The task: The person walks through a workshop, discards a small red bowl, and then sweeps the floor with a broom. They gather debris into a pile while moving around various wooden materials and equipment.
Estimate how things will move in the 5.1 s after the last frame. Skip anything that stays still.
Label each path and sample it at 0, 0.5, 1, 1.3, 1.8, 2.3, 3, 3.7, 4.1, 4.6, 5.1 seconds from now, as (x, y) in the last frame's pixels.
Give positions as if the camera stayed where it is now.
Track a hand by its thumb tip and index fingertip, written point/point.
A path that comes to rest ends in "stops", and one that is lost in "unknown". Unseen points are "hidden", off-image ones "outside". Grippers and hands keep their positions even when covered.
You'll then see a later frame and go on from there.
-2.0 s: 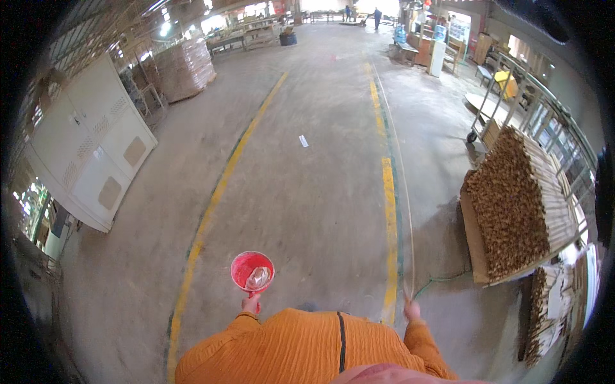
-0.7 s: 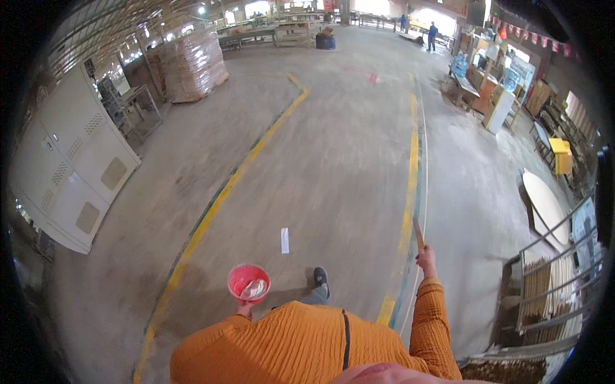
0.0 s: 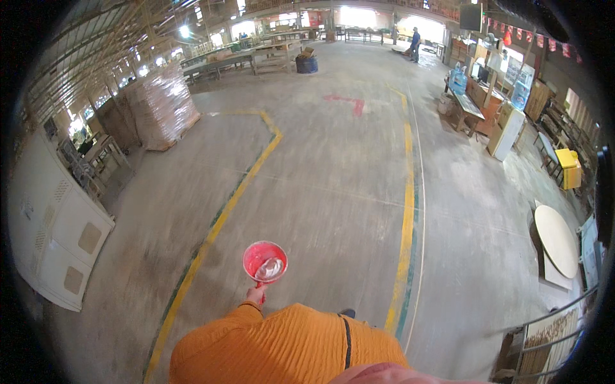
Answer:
red plastic scoop bowl with handle: (264, 262) (297, 223) (333, 137) (346, 118) (344, 101) (355, 77) (364, 66) (369, 61) (373, 55) (380, 51) (381, 51)
flat wooden stick: (416, 256) (424, 181) (425, 154) (424, 141) (415, 128) (408, 107) (408, 79) (408, 65) stops
crumpled whitish plastic wrap: (269, 269) (300, 229) (336, 141) (348, 121) (346, 103) (357, 79) (365, 67) (370, 62) (373, 56) (382, 52) (382, 52)
left hand: (268, 284)/(266, 292) (306, 234)/(300, 240) (335, 147)/(333, 151) (350, 126)/(348, 129) (348, 105)/(344, 107) (359, 81)/(358, 83) (365, 68)/(364, 69) (372, 63)/(372, 63) (374, 57)/(373, 58) (382, 53)/(382, 53) (381, 52)/(381, 52)
right hand: (389, 343)/(391, 350) (428, 190)/(428, 195) (418, 202)/(419, 206) (425, 146)/(426, 149) (411, 130)/(415, 132) (408, 107)/(409, 108) (405, 91)/(407, 94) (410, 66)/(411, 67) (405, 71)/(407, 73) (411, 64)/(411, 66) (408, 62)/(409, 63)

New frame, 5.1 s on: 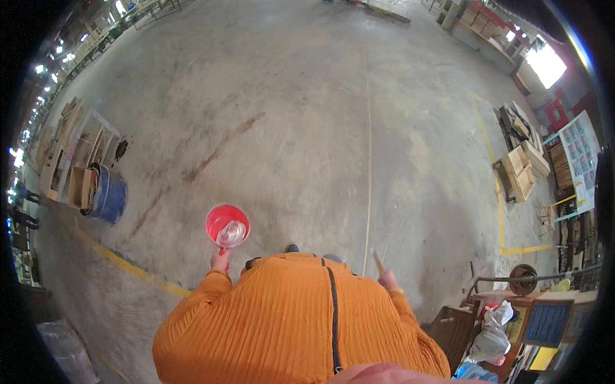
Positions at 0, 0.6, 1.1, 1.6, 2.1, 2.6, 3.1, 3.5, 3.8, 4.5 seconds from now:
red plastic scoop bowl with handle: (228, 227) (269, 107) (276, 66) (296, 39) (302, 26) (314, 6) (311, 4) outside outside outside
flat wooden stick: (379, 262) (393, 147) (385, 92) (377, 59) (372, 38) (365, 22) (360, 11) stops
crumpled whitish plastic wrap: (231, 234) (274, 112) (279, 70) (299, 41) (304, 27) (315, 7) (312, 5) outside outside outside
left hand: (225, 249)/(223, 258) (275, 122)/(273, 129) (282, 73)/(280, 80) (301, 44)/(300, 48) (305, 30)/(304, 33) (316, 9)/(314, 11) (315, 6)/(314, 7) outside outside outside
right hand: (371, 271)/(371, 277) (395, 154)/(395, 157) (369, 90)/(370, 93) (360, 53)/(361, 55) (370, 41)/(369, 42) (364, 41)/(364, 43) (362, 12)/(363, 14) (351, 19)/(353, 22) (354, 13)/(355, 17) (355, 7)/(356, 10)

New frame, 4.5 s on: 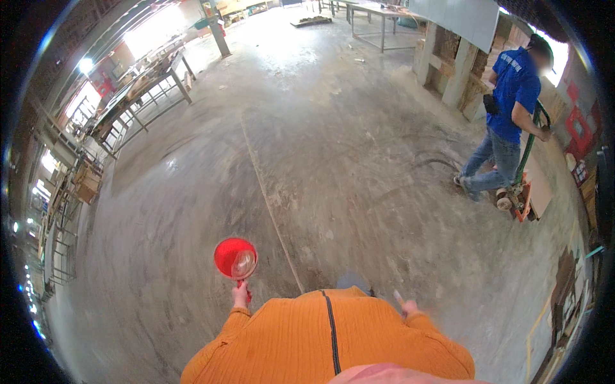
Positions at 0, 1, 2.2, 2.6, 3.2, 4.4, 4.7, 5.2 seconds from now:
red plastic scoop bowl with handle: (235, 259) (248, 117) (266, 49) (276, 34) (280, 26) (313, 9) (330, 4) (352, 2)
flat wooden stick: (399, 298) (360, 117) (334, 61) (330, 45) (328, 33) (337, 20) (344, 18) (359, 5)
crumpled whitish plastic wrap: (243, 264) (252, 131) (266, 59) (277, 42) (280, 32) (312, 13) (330, 8) (352, 6)
left hand: (245, 278)/(245, 284) (257, 120)/(256, 124) (269, 51)/(268, 54) (279, 36)/(278, 38) (282, 27)/(281, 28) (312, 10)/(311, 10) (327, 5)/(327, 6) (347, 2)/(347, 3)
right hand: (392, 295)/(398, 306) (357, 112)/(366, 123) (334, 61)/(335, 62) (328, 44)/(331, 46) (327, 32)/(328, 34) (337, 20)/(337, 20) (343, 18)/(343, 18) (359, 5)/(358, 6)

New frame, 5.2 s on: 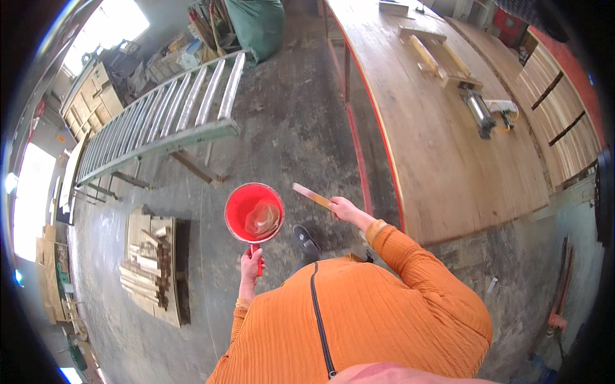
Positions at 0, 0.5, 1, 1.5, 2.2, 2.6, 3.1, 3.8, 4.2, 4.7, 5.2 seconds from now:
red plastic scoop bowl with handle: (255, 213) (268, 78) (264, 40) (250, 16) outside outside outside outside outside (224, 10) (208, 34)
flat wooden stick: (314, 197) (347, 122) (307, 44) (305, 29) (290, 6) (282, 5) outside outside outside outside (233, 19)
crumpled whitish plastic wrap: (262, 219) (277, 96) (269, 60) (252, 32) (239, 1) (245, 1) (251, 1) stops
left hand: (259, 249)/(258, 249) (261, 102)/(262, 104) (263, 53)/(264, 55) (252, 23)/(251, 25) outside outside outside outside outside (231, 18)/(226, 17) (220, 41)/(214, 41)
right hand: (327, 205)/(329, 211) (353, 134)/(350, 136) (319, 46)/(317, 47) (310, 29)/(309, 31) (296, 5)/(295, 6) (286, 4)/(285, 6) outside outside outside outside (239, 13)/(238, 16)

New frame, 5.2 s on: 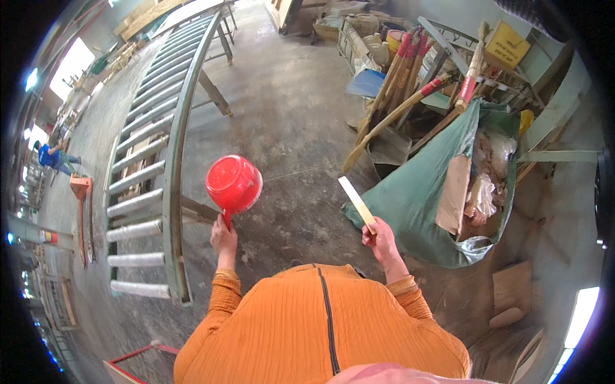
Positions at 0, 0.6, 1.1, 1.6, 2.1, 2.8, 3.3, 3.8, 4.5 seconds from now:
red plastic scoop bowl with handle: (234, 184) (235, 107) (228, 87) (308, 26) (349, 17) (391, 22) (396, 29) stops
flat wooden stick: (357, 204) (336, 123) (324, 68) (336, 58) (366, 38) (363, 35) (381, 27) (396, 32) (396, 32)
left hand: (231, 222)/(220, 212) (226, 141)/(219, 134) (225, 105)/(222, 104) (293, 37)/(295, 41) (331, 21)/(333, 25) (377, 24)/(382, 24) (381, 31)/(386, 30) (338, 29)/(340, 29) (368, 38)/(373, 39)
right hand: (372, 223)/(366, 220) (344, 140)/(340, 141) (332, 78)/(330, 80) (339, 68)/(337, 69) (367, 46)/(366, 47) (361, 44)/(359, 45) (372, 33)/(372, 35) (385, 37)/(388, 43) (378, 37)/(382, 38)

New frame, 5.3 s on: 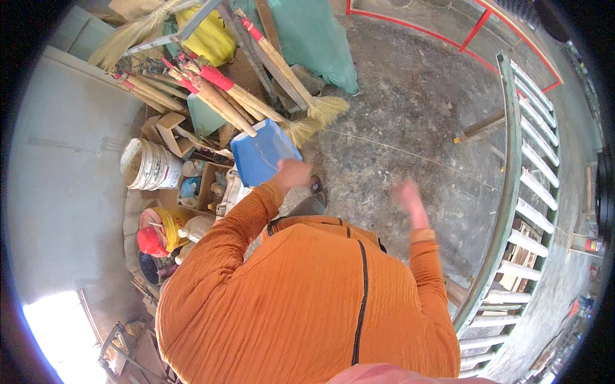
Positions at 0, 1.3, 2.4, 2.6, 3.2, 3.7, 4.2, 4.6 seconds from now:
straw broom with red grip: (293, 82) (266, 79) (392, 129) (439, 125) (353, 74) (442, 81) (361, 42) (459, 63)
left hand: (323, 175)/(318, 176) (302, 179)/(299, 183) (308, 149)/(304, 150) (328, 139)/(323, 139) (350, 97)/(345, 99) (358, 55)/(355, 61) (383, 45)/(373, 50) (396, 37)/(383, 41)
right hand: (393, 186)/(401, 179) (235, 19)/(237, 21) (421, 115)/(419, 116) (446, 112)/(447, 114) (391, 56)/(388, 57) (428, 54)/(432, 54) (391, 22)/(388, 23) (446, 36)/(448, 37)

